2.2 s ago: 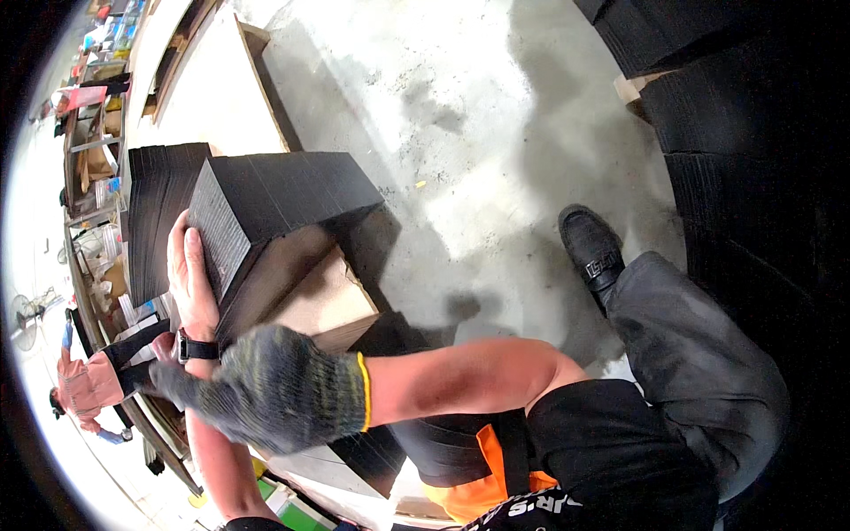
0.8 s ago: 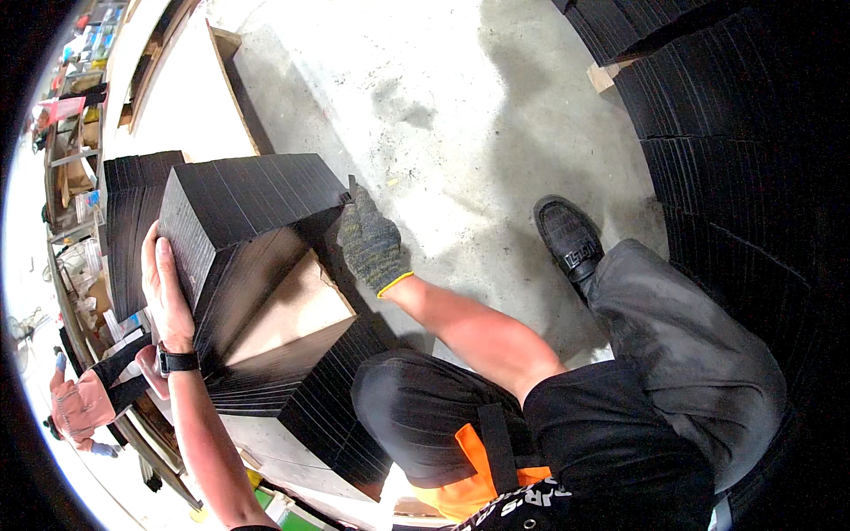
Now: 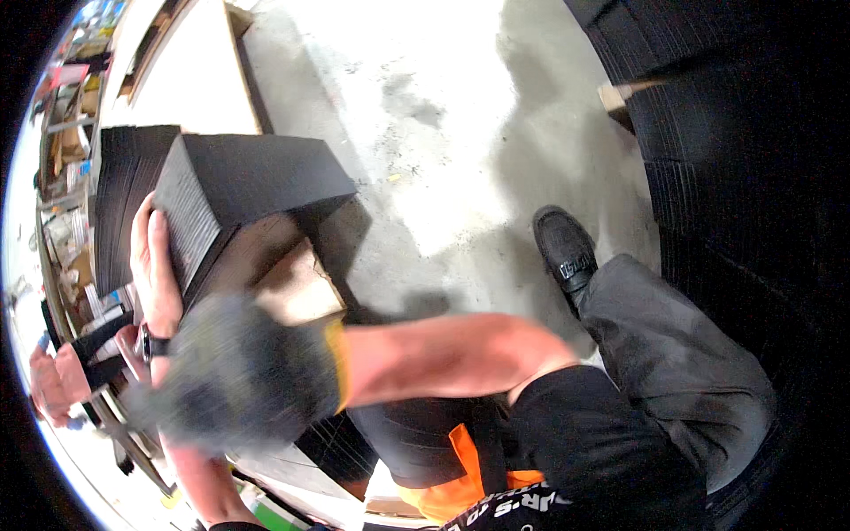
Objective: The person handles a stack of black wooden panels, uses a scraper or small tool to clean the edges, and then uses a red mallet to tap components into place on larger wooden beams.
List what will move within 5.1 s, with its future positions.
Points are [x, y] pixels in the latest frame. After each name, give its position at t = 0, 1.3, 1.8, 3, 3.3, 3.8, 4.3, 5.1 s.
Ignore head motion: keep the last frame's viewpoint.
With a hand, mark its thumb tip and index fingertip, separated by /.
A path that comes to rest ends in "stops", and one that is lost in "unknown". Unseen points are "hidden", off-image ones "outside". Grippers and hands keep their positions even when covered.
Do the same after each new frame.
small metal scraper blade: hidden [356, 204] [362, 217] [362, 205] [365, 201] [324, 209] [299, 225] [87, 153]
left hand: [156, 222]/[158, 197] [178, 205]/[173, 188] [177, 204]/[171, 188] [176, 210]/[168, 192] [178, 209]/[171, 195] [173, 209]/[166, 193] [175, 208]/[169, 192] [168, 220]/[164, 202]
right hand: [249, 367]/[229, 348] [379, 181]/[371, 174] [389, 191]/[373, 181] [392, 185]/[377, 182] [398, 183]/[382, 180] [347, 168]/[321, 165] [333, 200]/[299, 195] [214, 164]/[168, 142]

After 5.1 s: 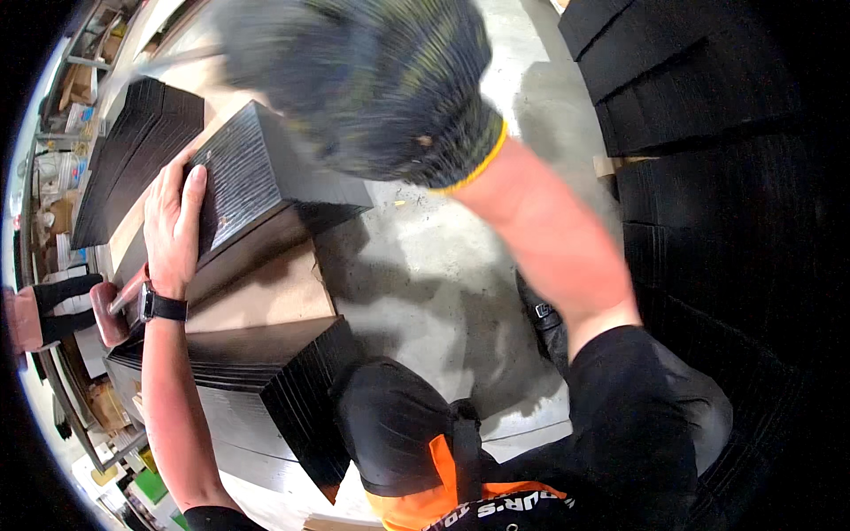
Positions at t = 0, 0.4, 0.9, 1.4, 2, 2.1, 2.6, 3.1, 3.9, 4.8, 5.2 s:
small metal scraper blade: [179, 58] [369, 197] [263, 187] [365, 176] [362, 183] [362, 184] [359, 189] [345, 192] [320, 198] [364, 218] [376, 222]
left hand: [195, 177]/[190, 160] [180, 177]/[180, 158] [174, 177]/[178, 159] [180, 176]/[179, 159] [173, 176]/[178, 159] [180, 179]/[181, 160] [172, 176]/[175, 159] [164, 176]/[168, 158] [167, 175]/[171, 158] [214, 167]/[205, 150] [219, 163]/[208, 148]
right hand: [305, 131]/[273, 91] [369, 228]/[379, 203] [284, 273]/[292, 221] [312, 243]/[333, 193] [195, 354]/[186, 316] [254, 287]/[253, 246] [334, 246]/[341, 225] [250, 310]/[246, 241] [296, 237]/[304, 211] [388, 187]/[375, 178] [403, 204]/[394, 197]

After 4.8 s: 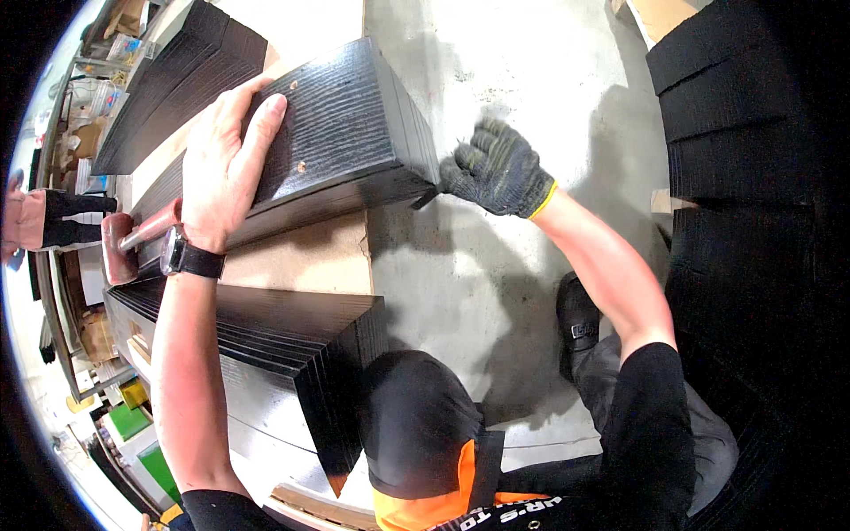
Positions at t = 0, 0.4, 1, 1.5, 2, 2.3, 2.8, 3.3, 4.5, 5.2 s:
small metal scraper blade: [426, 198] [437, 205] [441, 207] [424, 213] [491, 61] [436, 211] [429, 202] [339, 150] [298, 102] [298, 102]
left hand: [278, 103]/[267, 85] [286, 99]/[271, 83] [294, 99]/[274, 80] [290, 103]/[270, 86] [283, 105]/[265, 85] [285, 100]/[268, 81] [283, 101]/[265, 82] [274, 105]/[261, 88] [217, 104]/[231, 106] [215, 102]/[223, 104]
right hand: [459, 171]/[448, 159] [470, 192]/[463, 183] [474, 189]/[468, 182] [475, 185]/[462, 172] [485, 127]/[474, 110] [464, 206]/[457, 195] [474, 184]/[461, 169] [434, 124]/[415, 96] [315, 309]/[345, 196] [343, 178]/[392, 114]

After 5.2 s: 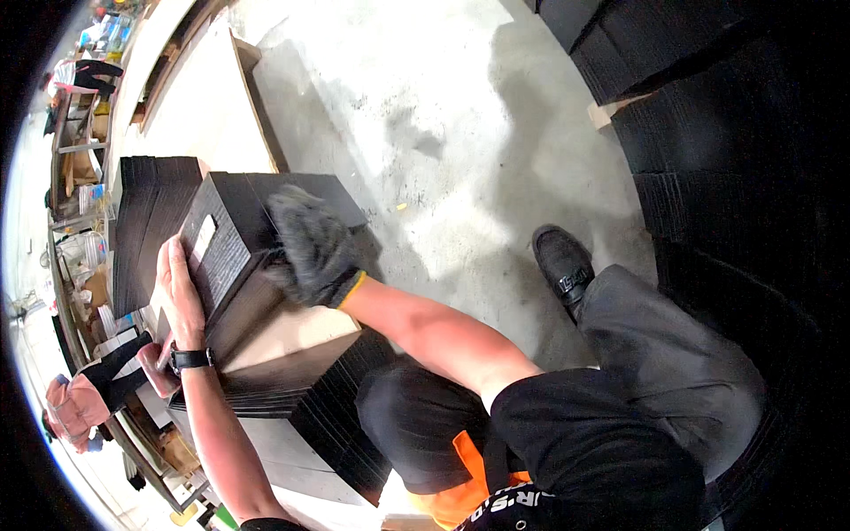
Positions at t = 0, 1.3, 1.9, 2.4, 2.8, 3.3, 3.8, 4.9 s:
small metal scraper blade: [203, 239] [203, 239] [203, 239] [203, 239] [202, 240] [302, 319] [374, 214] [373, 223]
left hand: [169, 244]/[179, 237] [164, 243]/[174, 239] [160, 243]/[165, 233] [173, 263]/[165, 240] [196, 258]/[191, 250] [304, 348]/[283, 327] [167, 235]/[166, 223] [155, 233]/[159, 219]
right hand: [277, 256]/[285, 191] [388, 236]/[389, 225] [363, 220]/[352, 214] [398, 223]/[394, 215] [387, 225]/[387, 214] [333, 346]/[311, 311] [358, 241]/[374, 214] [342, 248]/[364, 218]

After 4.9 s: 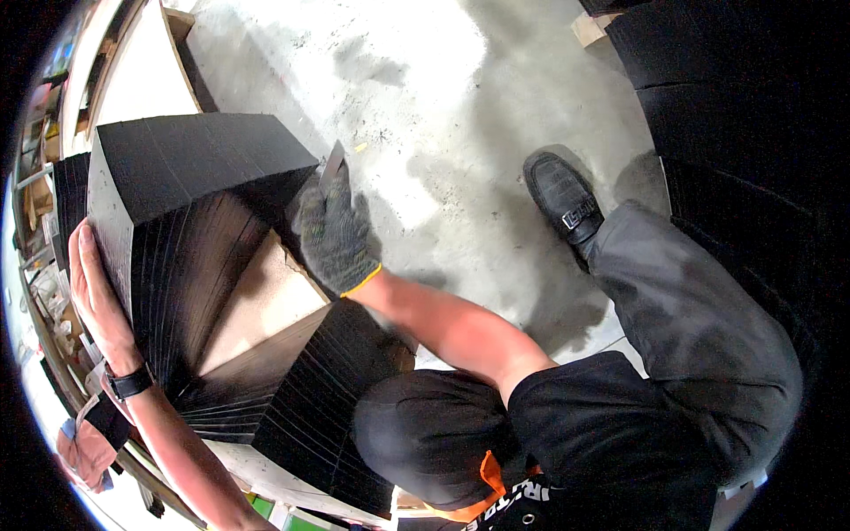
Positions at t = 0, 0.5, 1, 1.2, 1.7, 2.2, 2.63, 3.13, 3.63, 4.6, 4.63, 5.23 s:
small metal scraper blade: [333, 163] [252, 184] [247, 179] [189, 178] [180, 186] [170, 196] [224, 209] [382, 163] [392, 157] [385, 155] [372, 158] [313, 163]
left hand: [86, 233]/[94, 216] [90, 236]/[99, 218] [92, 238]/[99, 222] [101, 240]/[95, 218] [102, 236]/[112, 224] [104, 232]/[116, 221] [96, 240]/[103, 226] [208, 233]/[177, 182] [295, 190]/[294, 163] [120, 235]/[121, 190] [89, 237]/[91, 187] [91, 245]/[94, 220]
right hand: [302, 204]/[322, 161] [245, 237]/[233, 219] [223, 255]/[221, 196] [208, 255]/[211, 195] [186, 358]/[155, 314] [205, 323]/[173, 269] [252, 276]/[234, 202] [389, 193]/[392, 178] [399, 186]/[404, 174] [399, 185]/[395, 166] [389, 188]/[384, 168] [321, 191]/[328, 165]

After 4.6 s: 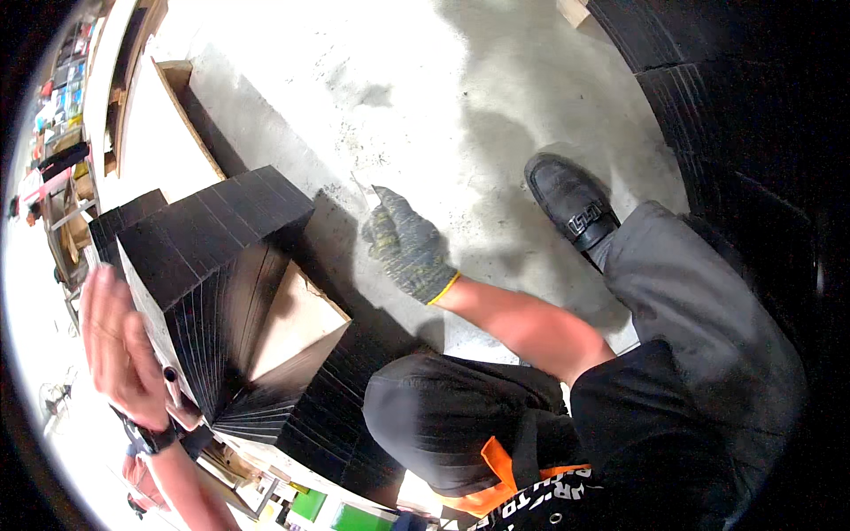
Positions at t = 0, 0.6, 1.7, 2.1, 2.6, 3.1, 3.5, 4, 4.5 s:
small metal scraper blade: [363, 190] [314, 198] [260, 142] [232, 111] [257, 119] [272, 139] [275, 186] [318, 172] [321, 183]
left hand: [130, 311]/[122, 277] [133, 299]/[134, 275] [149, 291]/[147, 265] [159, 298]/[154, 268] [186, 306]/[181, 281] [213, 301]/[200, 273] [200, 305]/[201, 283] [180, 314]/[202, 313] [173, 314]/[196, 315]
right hand: [382, 217]/[378, 196] [325, 224]/[329, 197] [211, 453]/[168, 429] [236, 140]/[240, 116] [248, 143]/[267, 126] [268, 146]/[290, 141] [284, 182]/[288, 167] [328, 162]/[333, 161] [326, 180]/[333, 177]

